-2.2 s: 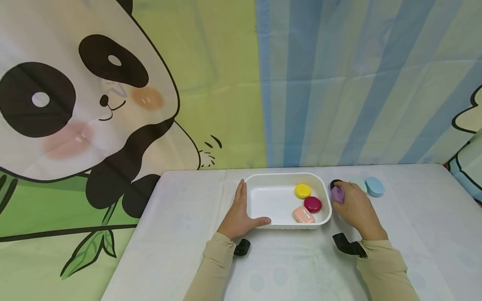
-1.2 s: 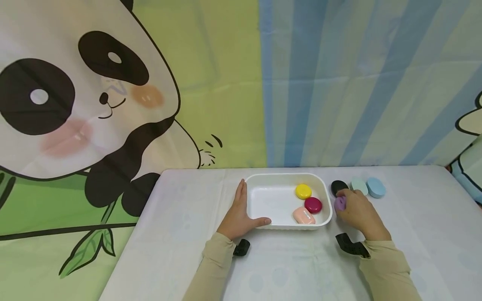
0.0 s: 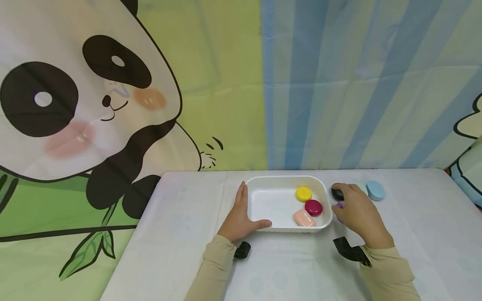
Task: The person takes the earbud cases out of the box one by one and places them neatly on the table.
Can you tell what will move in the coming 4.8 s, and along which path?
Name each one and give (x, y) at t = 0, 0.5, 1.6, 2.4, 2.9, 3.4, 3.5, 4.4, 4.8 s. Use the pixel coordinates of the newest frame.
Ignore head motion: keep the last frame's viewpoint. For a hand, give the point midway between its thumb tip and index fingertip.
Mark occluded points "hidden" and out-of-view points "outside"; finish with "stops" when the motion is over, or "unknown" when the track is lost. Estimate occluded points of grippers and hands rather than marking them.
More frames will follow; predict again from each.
pink earbud case: (304, 218) (304, 218) (301, 218) (297, 217) (296, 216) (295, 213) (296, 211) (308, 205) (317, 203)
right hand: (333, 198) (313, 199) (300, 213) (294, 215) (292, 214) (292, 210) (294, 209) (305, 204) (313, 204)

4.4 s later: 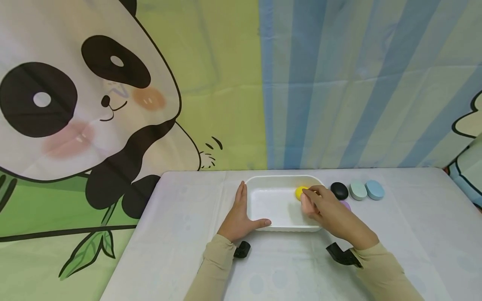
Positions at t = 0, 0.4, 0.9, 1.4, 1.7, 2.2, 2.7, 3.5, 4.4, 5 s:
pink earbud case: (307, 205) (316, 203) (329, 204) (340, 205) (347, 205) (356, 207) (358, 210) stops
right hand: (304, 203) (312, 203) (326, 204) (337, 205) (346, 205) (353, 205) (355, 207) (356, 211) (350, 205) (333, 200)

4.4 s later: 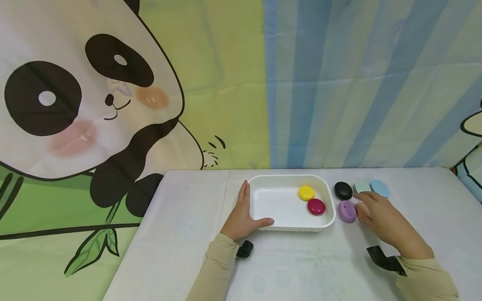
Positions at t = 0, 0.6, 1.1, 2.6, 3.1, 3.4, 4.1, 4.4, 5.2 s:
crimson earbud case: (316, 207) (316, 207) (316, 207) (307, 209) (305, 209) (305, 207) (310, 205) (314, 203) (334, 202)
right hand: (354, 205) (337, 200) (317, 202) (308, 209) (304, 212) (303, 210) (305, 207) (310, 205) (327, 202)

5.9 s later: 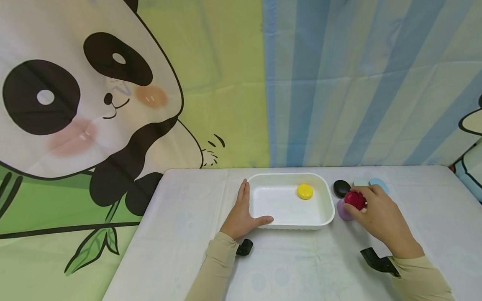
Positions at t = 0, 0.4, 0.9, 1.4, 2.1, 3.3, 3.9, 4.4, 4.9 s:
crimson earbud case: (355, 201) (366, 202) (378, 203) (383, 205) stops
right hand: (348, 200) (360, 202) (373, 203) (380, 205) (383, 206) (348, 187) (325, 187) (309, 189) (301, 193)

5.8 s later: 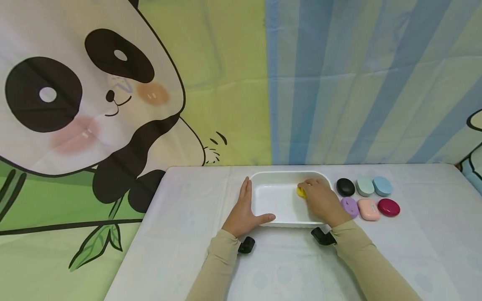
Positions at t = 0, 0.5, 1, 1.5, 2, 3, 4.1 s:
yellow earbud case: (301, 191) (300, 195) (301, 196) (305, 195) (312, 195) (335, 204) (349, 221)
right hand: (303, 190) (302, 194) (301, 196) (304, 196) (310, 198) (333, 208) (350, 226)

